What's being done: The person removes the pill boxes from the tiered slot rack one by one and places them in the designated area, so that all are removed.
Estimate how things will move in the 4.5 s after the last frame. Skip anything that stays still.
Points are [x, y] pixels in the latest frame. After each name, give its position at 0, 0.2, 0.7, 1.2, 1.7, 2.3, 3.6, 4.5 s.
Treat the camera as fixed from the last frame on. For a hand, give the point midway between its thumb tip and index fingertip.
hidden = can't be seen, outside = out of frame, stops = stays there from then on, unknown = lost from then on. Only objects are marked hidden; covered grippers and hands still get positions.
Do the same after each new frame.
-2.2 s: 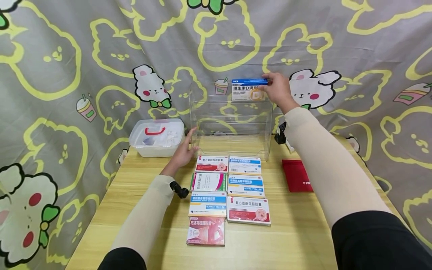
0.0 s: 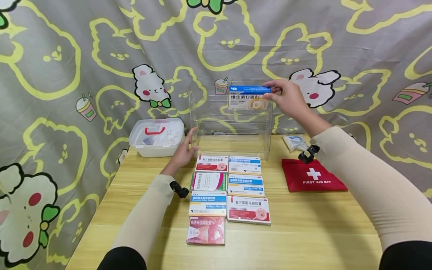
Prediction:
blue and white vitamin D box: [250, 98] [248, 111] [249, 145] [254, 178] [259, 211] [259, 234] [263, 238] [263, 238]
right hand: [264, 89] [263, 103] [264, 138] [268, 170] [273, 200] [272, 222] [276, 227] [273, 236]

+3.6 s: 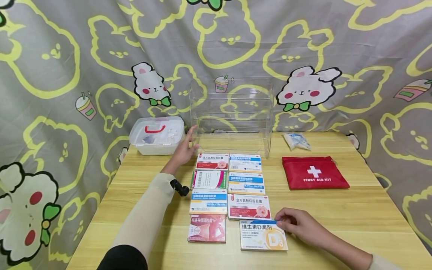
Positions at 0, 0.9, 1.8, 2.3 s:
blue and white vitamin D box: [263, 235] [264, 236] [252, 234] [248, 233]
right hand: [277, 225] [273, 234] [262, 232] [259, 233]

